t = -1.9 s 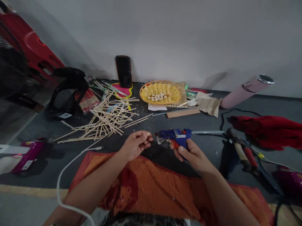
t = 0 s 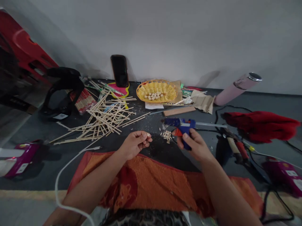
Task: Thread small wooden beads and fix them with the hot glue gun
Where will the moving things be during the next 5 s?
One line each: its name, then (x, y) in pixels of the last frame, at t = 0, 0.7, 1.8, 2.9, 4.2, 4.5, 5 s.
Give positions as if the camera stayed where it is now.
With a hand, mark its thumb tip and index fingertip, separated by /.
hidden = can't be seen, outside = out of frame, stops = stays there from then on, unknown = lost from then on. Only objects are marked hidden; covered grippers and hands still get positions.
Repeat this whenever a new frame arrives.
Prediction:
blue hot glue gun: (182, 125) (192, 111) (197, 113) stops
small wooden bead assembly: (149, 135) (150, 135) (151, 138) (155, 144) stops
left hand: (147, 134)/(150, 136) (148, 135)/(150, 137) (150, 137)/(152, 139) (155, 143)/(156, 146) (156, 147)/(155, 153) (157, 148)/(156, 150) (155, 145)/(155, 147)
right hand: (184, 133)/(179, 132) (193, 118)/(194, 114) (171, 142)/(170, 143) (161, 146)/(159, 146) (159, 152)/(154, 147) (159, 150)/(157, 147) (159, 152)/(157, 145)

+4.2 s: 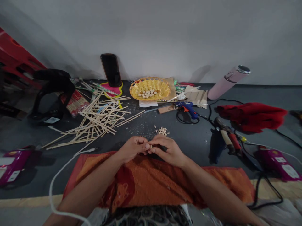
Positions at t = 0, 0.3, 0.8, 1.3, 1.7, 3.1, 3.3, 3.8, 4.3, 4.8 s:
blue hot glue gun: (188, 108) (188, 108) (188, 108) (188, 108) (188, 108) (190, 102) (181, 120) (169, 131) (166, 131) (166, 131)
small wooden bead assembly: (150, 146) (151, 145) (149, 143) (150, 146) (150, 146) (144, 135) stops
left hand: (150, 145)/(149, 151) (151, 145)/(151, 147) (149, 142)/(150, 145) (150, 143)/(149, 145) (151, 147)/(150, 149) (142, 135)/(145, 137) (142, 134)/(145, 136) (141, 132)/(142, 135) stops
right hand: (153, 150)/(148, 144) (153, 147)/(151, 144) (153, 149)/(151, 142) (156, 147)/(153, 140) (153, 150)/(149, 144) (194, 109)/(192, 109) (188, 129)/(184, 125) (178, 140)/(170, 138) (175, 140)/(168, 140) (175, 141)/(168, 141)

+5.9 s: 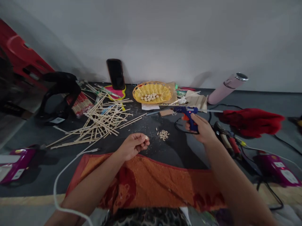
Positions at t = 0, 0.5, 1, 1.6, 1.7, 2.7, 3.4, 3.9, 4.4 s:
small wooden bead assembly: (147, 137) (147, 138) (147, 139) (149, 141) (149, 141) (150, 143) (150, 146) hidden hidden
left hand: (146, 136)/(147, 140) (146, 137)/(148, 141) (147, 138)/(148, 142) (149, 141)/(149, 144) (149, 141)/(149, 144) (150, 143)/(150, 146) (151, 144)/(149, 149) (151, 146)/(150, 147) (154, 148)/(151, 149)
right hand: (191, 115)/(185, 118) (186, 119)/(184, 114) (166, 132)/(164, 134) (155, 144)/(152, 144) (155, 144)/(152, 144) (156, 145)/(152, 145) (154, 148)/(150, 143) (152, 150)/(150, 144) (151, 150)/(149, 144)

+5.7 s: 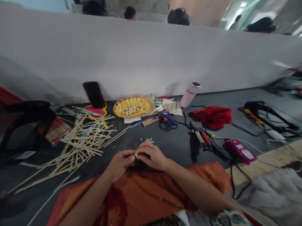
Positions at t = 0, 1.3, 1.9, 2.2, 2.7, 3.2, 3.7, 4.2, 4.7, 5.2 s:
blue hot glue gun: (167, 117) (167, 117) (167, 116) (171, 110) (153, 138) (149, 142) stops
small wooden bead assembly: (136, 154) (135, 154) (134, 153) (133, 152) (126, 147) stops
left hand: (136, 157)/(137, 155) (135, 154)/(135, 156) (134, 152)/(135, 156) (132, 152)/(134, 154) (126, 148)/(128, 149) stops
right hand: (139, 157)/(135, 154) (145, 146)/(142, 135) (169, 118)/(172, 120) (173, 114)/(172, 117) (156, 146)/(154, 142) (154, 149)/(151, 145) (153, 150)/(150, 147) (154, 150)/(151, 146) (153, 150)/(151, 147) (157, 145)/(153, 143)

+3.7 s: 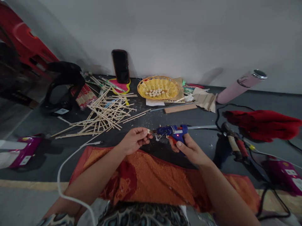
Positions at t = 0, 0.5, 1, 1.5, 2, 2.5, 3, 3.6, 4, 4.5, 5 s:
blue hot glue gun: (174, 132) (175, 132) (175, 132) (176, 131) (193, 108) (198, 110) stops
small wooden bead assembly: (149, 131) (149, 131) (148, 130) (148, 130) (149, 130) (151, 133) (152, 135) (155, 138) (156, 139) stops
left hand: (148, 131)/(148, 135) (148, 131)/(148, 135) (148, 131)/(148, 134) (147, 130)/(149, 133) (147, 131)/(149, 133) (150, 133)/(152, 136) (151, 135)/(153, 137) (154, 139)/(155, 141) (155, 139)/(156, 141) (156, 140)/(155, 143) (156, 141)/(155, 144)
right hand: (178, 142)/(174, 137) (179, 142)/(174, 137) (178, 142)/(174, 137) (183, 138)/(178, 134) (195, 109)/(194, 112) (175, 137)/(171, 136) (173, 135)/(171, 136) (163, 142)/(161, 142) (162, 142)/(159, 142) (161, 143)/(158, 144) (161, 143)/(158, 144)

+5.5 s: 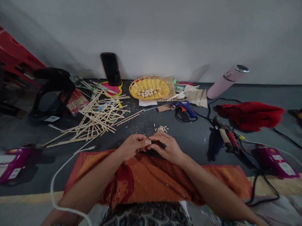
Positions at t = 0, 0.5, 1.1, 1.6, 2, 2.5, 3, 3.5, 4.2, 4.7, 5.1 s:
blue hot glue gun: (186, 107) (186, 107) (186, 107) (180, 114) (175, 121) (167, 128) (167, 129) (168, 128) (184, 105) stops
small wooden bead assembly: (150, 142) (150, 143) (147, 136) (145, 136) (142, 133) (142, 132) (142, 132) (142, 133) (143, 134) stops
left hand: (150, 141)/(148, 146) (150, 143)/(150, 145) (146, 137)/(147, 140) (144, 135)/(146, 139) (142, 133)/(144, 136) (141, 133)/(143, 134) (141, 134)/(143, 134) (142, 134)/(144, 136) (142, 135)/(145, 137) stops
right hand: (152, 146)/(149, 139) (153, 144)/(149, 141) (179, 117)/(179, 111) unknown

